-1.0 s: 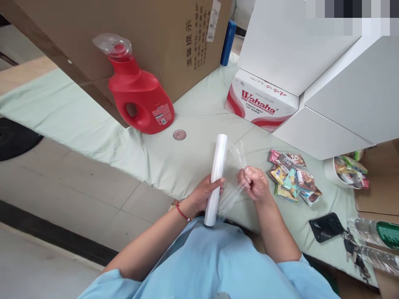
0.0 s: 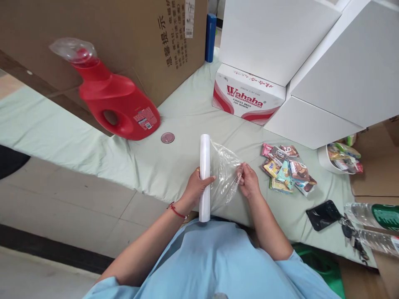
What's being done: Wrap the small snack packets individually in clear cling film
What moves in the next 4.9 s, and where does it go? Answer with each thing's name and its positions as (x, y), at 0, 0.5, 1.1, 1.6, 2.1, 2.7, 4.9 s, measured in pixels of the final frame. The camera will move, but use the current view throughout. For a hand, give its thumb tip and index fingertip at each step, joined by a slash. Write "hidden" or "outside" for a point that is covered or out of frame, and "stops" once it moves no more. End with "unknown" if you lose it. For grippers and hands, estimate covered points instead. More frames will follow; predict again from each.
roll of clear cling film: (204, 178) (202, 175) (202, 171) (199, 169) (201, 175) (197, 178) (196, 169)
left hand: (216, 176)/(208, 172) (213, 173)/(206, 170) (214, 170)/(205, 169) (210, 167)/(200, 166) (209, 173)/(201, 166) (210, 172)/(198, 169) (206, 163)/(198, 158)
right hand: (245, 161)/(239, 167) (235, 173)/(236, 178) (237, 179)/(232, 175) (237, 185)/(238, 186) (246, 183)/(249, 190) (240, 170)/(241, 175) unknown

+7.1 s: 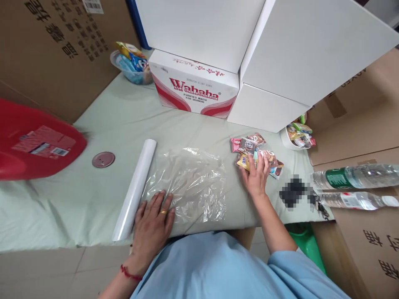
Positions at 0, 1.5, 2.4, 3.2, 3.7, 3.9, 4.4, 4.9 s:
clear round plastic tub: (132, 68) (129, 66) (155, 119) (194, 127) (214, 194) (215, 183) (265, 144) (263, 186)
bunch of mostly blue snack packets: (133, 60) (128, 60) (153, 112) (207, 127) stops
left hand: (171, 210)/(173, 194) (134, 91)/(127, 72) (143, 124)/(144, 128) (185, 137)/(185, 136) (197, 191)/(203, 192) (191, 199)/(196, 197) (152, 226)/(159, 222) (165, 210)/(167, 203)
right hand: (241, 167)/(247, 156) (252, 182)/(253, 177) (254, 180)/(252, 178) (255, 179)/(253, 177) (230, 219)/(223, 215) (226, 212)/(217, 212) (268, 170)/(265, 165) (279, 218)/(269, 204)

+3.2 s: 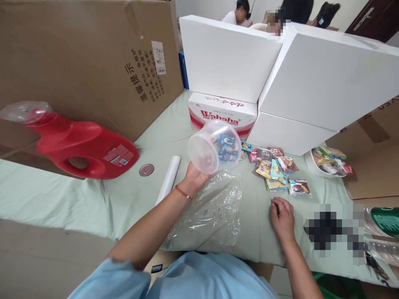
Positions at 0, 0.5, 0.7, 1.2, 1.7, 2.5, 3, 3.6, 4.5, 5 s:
clear round plastic tub: (215, 148) (227, 213) (228, 202) (281, 168) (282, 213) stops
white bowl of snacks: (328, 163) (328, 163) (328, 163) (328, 163) (328, 163) (326, 150) (327, 143) stops
white and chocolate-brown snack packet: (300, 189) (300, 189) (300, 189) (300, 189) (300, 189) (300, 189) (300, 189) (299, 185) (270, 209) (272, 209)
left hand: (207, 156)/(207, 155) (212, 207)/(218, 209) (206, 213)/(211, 212) (172, 233)/(177, 230) (183, 220)/(186, 214) (180, 227)/(188, 211) (181, 226)/(188, 210) (182, 223)/(187, 215) stops
right hand: (274, 204)/(271, 202) (241, 243)/(235, 236) (238, 234)/(229, 232) (284, 196)/(281, 189) (302, 258)/(290, 237) (325, 152)/(323, 152) (312, 156)/(312, 159) (297, 183)/(304, 184) (276, 203)/(276, 198) (286, 156)/(290, 163)

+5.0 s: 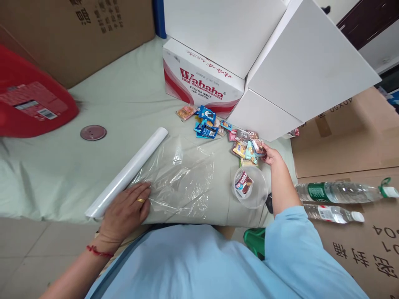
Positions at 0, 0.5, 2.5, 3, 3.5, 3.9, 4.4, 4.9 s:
reddish-brown snack packet: (259, 147) (274, 152) (256, 177) stops
mint-green snack packet: (251, 151) (251, 151) (255, 155) (255, 152) (246, 184) (244, 182) (257, 188) (257, 188)
yellow and green cracker packet: (248, 163) (248, 163) (248, 163) (248, 163) (248, 163) (248, 163) (250, 165) (279, 173)
left hand: (146, 197)/(155, 188) (146, 198)/(155, 189) (146, 200)/(155, 188) (145, 199)/(154, 189) (147, 198)/(152, 192) (149, 201)/(155, 193) (151, 207)/(159, 197) (217, 191)/(224, 189)
right hand: (261, 140)/(262, 147) (277, 150)/(278, 149) (255, 156)/(263, 159) (254, 150)/(262, 150) (249, 184)/(250, 183) (245, 184)/(248, 179) (250, 168)/(247, 159) (281, 169)/(279, 165)

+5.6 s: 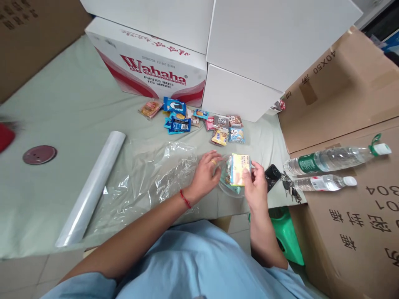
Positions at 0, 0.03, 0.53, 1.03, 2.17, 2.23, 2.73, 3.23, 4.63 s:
yellow and green cracker packet: (239, 169) (238, 169) (227, 162) (224, 163) stops
light blue snack packet: (236, 135) (236, 135) (236, 135) (236, 135) (234, 179) (233, 178) (234, 186) stops
brown snack packet: (235, 120) (235, 120) (235, 120) (235, 120) (235, 120) (235, 120) (235, 120) (233, 122) (229, 165)
left hand: (219, 168)/(226, 161) (217, 167)/(223, 161) (227, 175)/(232, 167) (225, 180)/(233, 173) (225, 182)/(233, 175) (225, 182)/(233, 175) (234, 189)/(242, 176) (234, 188)/(239, 176) (225, 167)/(226, 154)
right hand: (246, 170)/(251, 161) (243, 170)/(249, 161) (232, 175)/(230, 171) (237, 131)/(242, 137) (244, 174)/(238, 177) (244, 173)/(238, 171) (251, 157)/(248, 144) (232, 121)/(235, 124) (239, 165)/(233, 155)

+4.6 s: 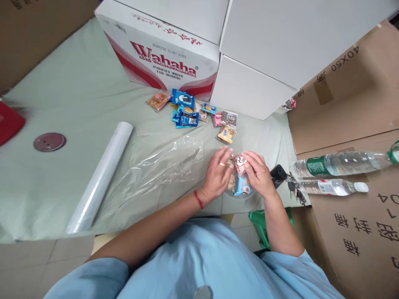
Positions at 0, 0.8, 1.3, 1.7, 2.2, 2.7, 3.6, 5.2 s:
clear round plastic tub: (240, 177) (240, 177) (240, 177) (240, 177) (240, 177) (240, 177) (240, 177) (286, 116)
light blue snack packet: (243, 186) (243, 186) (243, 186) (243, 186) (243, 186) (243, 186) (243, 186) (286, 112)
brown snack packet: (241, 164) (240, 165) (235, 172) (235, 172) (235, 172) (235, 172) (235, 172) hidden
yellow snack packet: (226, 134) (226, 134) (226, 134) (226, 134) (242, 147) (227, 177) (236, 178) hidden
left hand: (232, 165)/(234, 152) (227, 159)/(230, 159) (215, 162)/(217, 161) (192, 184)/(195, 189) (189, 185)/(192, 190) (216, 173)/(217, 174) (231, 183)/(237, 168) (93, 186)/(86, 180)
right hand: (247, 163)/(242, 153) (244, 166)/(240, 159) (265, 152)/(256, 144) (234, 127)/(237, 133) (240, 142)/(240, 141) (229, 170)/(228, 162) (247, 166)/(242, 159) (285, 121)/(286, 119)

